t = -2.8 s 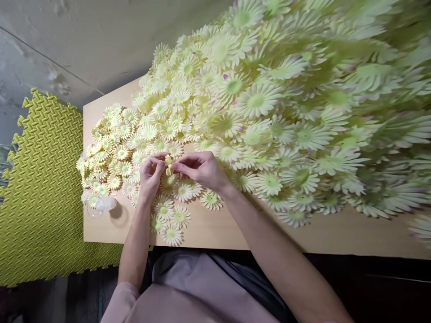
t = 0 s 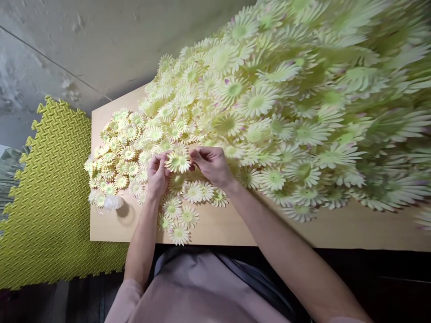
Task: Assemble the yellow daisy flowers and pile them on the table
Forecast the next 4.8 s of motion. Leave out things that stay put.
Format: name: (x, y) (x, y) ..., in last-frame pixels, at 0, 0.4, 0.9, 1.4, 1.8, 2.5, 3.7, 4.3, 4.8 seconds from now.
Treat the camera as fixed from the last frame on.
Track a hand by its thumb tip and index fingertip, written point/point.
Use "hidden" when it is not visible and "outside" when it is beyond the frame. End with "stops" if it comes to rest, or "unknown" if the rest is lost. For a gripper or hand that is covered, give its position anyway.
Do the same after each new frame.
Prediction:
stack of yellow daisy petal layers: (175, 161) (163, 167) (179, 178) (171, 174) (175, 176) (173, 173) (177, 165) (177, 159) (163, 156)
left hand: (164, 156)/(165, 163) (159, 156)/(159, 163) (182, 166)/(182, 166) (172, 159)/(171, 158) (176, 163)/(178, 161) (173, 159)/(170, 157) (172, 162)/(176, 167) (168, 159)/(168, 163) (157, 157)/(156, 163)
right hand: (190, 154)/(193, 167) (195, 148)/(201, 165) (183, 162)/(195, 173) (198, 150)/(201, 167) (178, 167)/(179, 166) (185, 154)/(186, 146) (180, 170)/(183, 166) (188, 153)/(188, 163) (200, 141)/(201, 153)

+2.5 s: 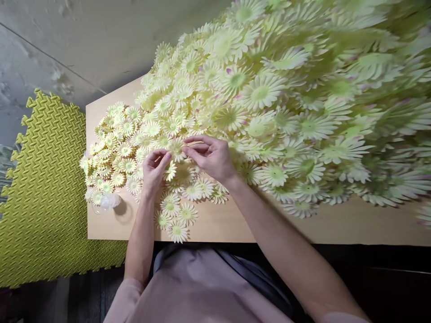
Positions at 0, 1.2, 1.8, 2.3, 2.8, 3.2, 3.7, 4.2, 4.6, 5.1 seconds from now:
stack of yellow daisy petal layers: (170, 170) (174, 162) (174, 156) (160, 153) (178, 170) (177, 169) (178, 170) (179, 170) (180, 172) (178, 169)
left hand: (170, 155)/(167, 153) (169, 159)/(174, 164) (165, 155)/(165, 159) (153, 154)/(153, 160) (171, 165)/(169, 171) (167, 162)/(166, 168) (170, 163)/(169, 170) (169, 163)/(169, 168) (171, 164)/(170, 170) (168, 162)/(167, 168)
right hand: (183, 150)/(183, 142) (178, 167)/(181, 162) (186, 149)/(186, 160) (198, 136)/(200, 149) (183, 153)/(186, 164) (189, 146)/(190, 157) (179, 155)/(182, 160) (184, 149)/(187, 160) (181, 153)/(181, 159) (188, 144)/(186, 154)

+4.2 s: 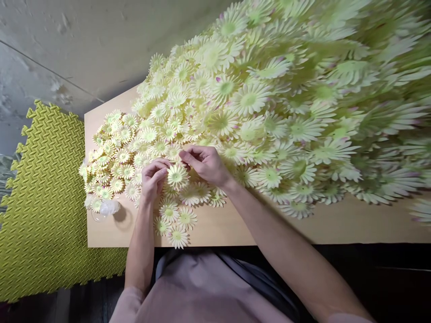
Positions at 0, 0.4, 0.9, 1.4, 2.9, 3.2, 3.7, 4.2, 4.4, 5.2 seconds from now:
stack of yellow daisy petal layers: (176, 176) (177, 177) (175, 174) (170, 164) (175, 169) (173, 171) (168, 160) (175, 159) (175, 159) (174, 168)
left hand: (166, 169)/(167, 174) (168, 170)/(168, 176) (165, 168)/(164, 173) (160, 162)/(162, 167) (168, 169)/(173, 167) (169, 164)/(169, 167) (158, 157)/(159, 158) (167, 163)/(172, 163) (169, 163)/(171, 162) (169, 163)/(169, 168)
right hand: (180, 155)/(184, 166) (177, 159)/(178, 164) (183, 151)/(183, 160) (205, 138)/(208, 159) (177, 179)/(182, 176) (176, 177)/(185, 176) (183, 164)/(197, 175) (176, 167)/(174, 168) (176, 168)/(175, 168) (178, 176)/(178, 173)

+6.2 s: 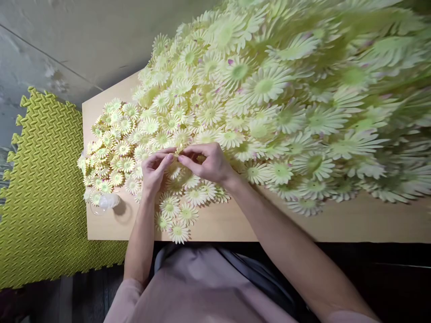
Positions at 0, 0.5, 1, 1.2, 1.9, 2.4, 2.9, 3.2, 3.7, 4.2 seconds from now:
stack of yellow daisy petal layers: (177, 153) (173, 152) (175, 155) (174, 154) (179, 156) (180, 157) (171, 155) (168, 152) (169, 154) (171, 154)
pale yellow daisy petal layer: hidden hidden hidden hidden hidden hidden (181, 147) (209, 135) hidden hidden
left hand: (172, 157)/(172, 160) (164, 152)/(164, 153) (168, 154)/(175, 157) (166, 153)/(173, 154) (174, 157)/(176, 157) (183, 166)/(177, 160) (162, 154)/(161, 156) (159, 154)/(153, 154) (164, 155)/(155, 153) (164, 155)/(157, 154)
right hand: (178, 160)/(179, 163) (204, 133)/(203, 136) (175, 163)/(175, 159) (176, 159)/(174, 158) (182, 157)/(188, 164) (182, 158)/(187, 163) (196, 140)/(198, 153) (230, 118)/(236, 148) (175, 161)/(178, 150) (182, 150)/(188, 145)

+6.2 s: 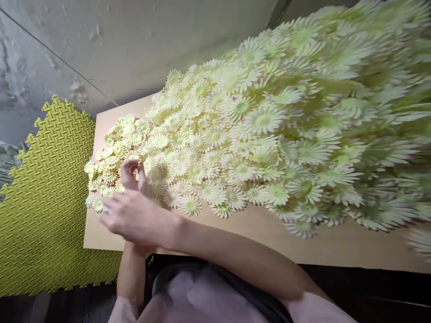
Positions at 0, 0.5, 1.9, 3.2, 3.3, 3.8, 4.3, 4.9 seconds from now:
stack of yellow daisy petal layers: hidden (161, 159) (162, 160) (184, 171) (183, 172) (180, 171) stops
right hand: (112, 215)/(109, 215) (91, 205)/(92, 205) (180, 160)/(182, 161) (191, 171)/(192, 176) (191, 173)/(191, 178) (187, 173)/(186, 174) (190, 175)/(185, 178) (188, 173)/(181, 174)

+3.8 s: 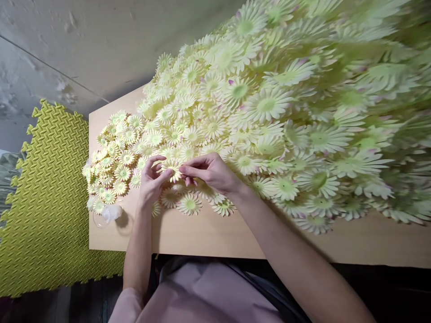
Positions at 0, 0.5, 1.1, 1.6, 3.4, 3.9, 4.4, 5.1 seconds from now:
stack of yellow daisy petal layers: hidden hidden hidden hidden (143, 158) (145, 158) (155, 164) (172, 165)
left hand: (172, 172)/(164, 162) (173, 179)/(170, 165) (171, 178)/(171, 166) (171, 175)/(172, 166) (133, 162)/(148, 154) (136, 161)/(146, 155) unknown
right hand: (179, 174)/(180, 175) (181, 178)/(178, 180) (180, 176)/(174, 176) (179, 173)/(175, 177) (91, 218)/(91, 218) (96, 209)/(98, 210) (148, 174)/(148, 167) (177, 169)/(177, 171)

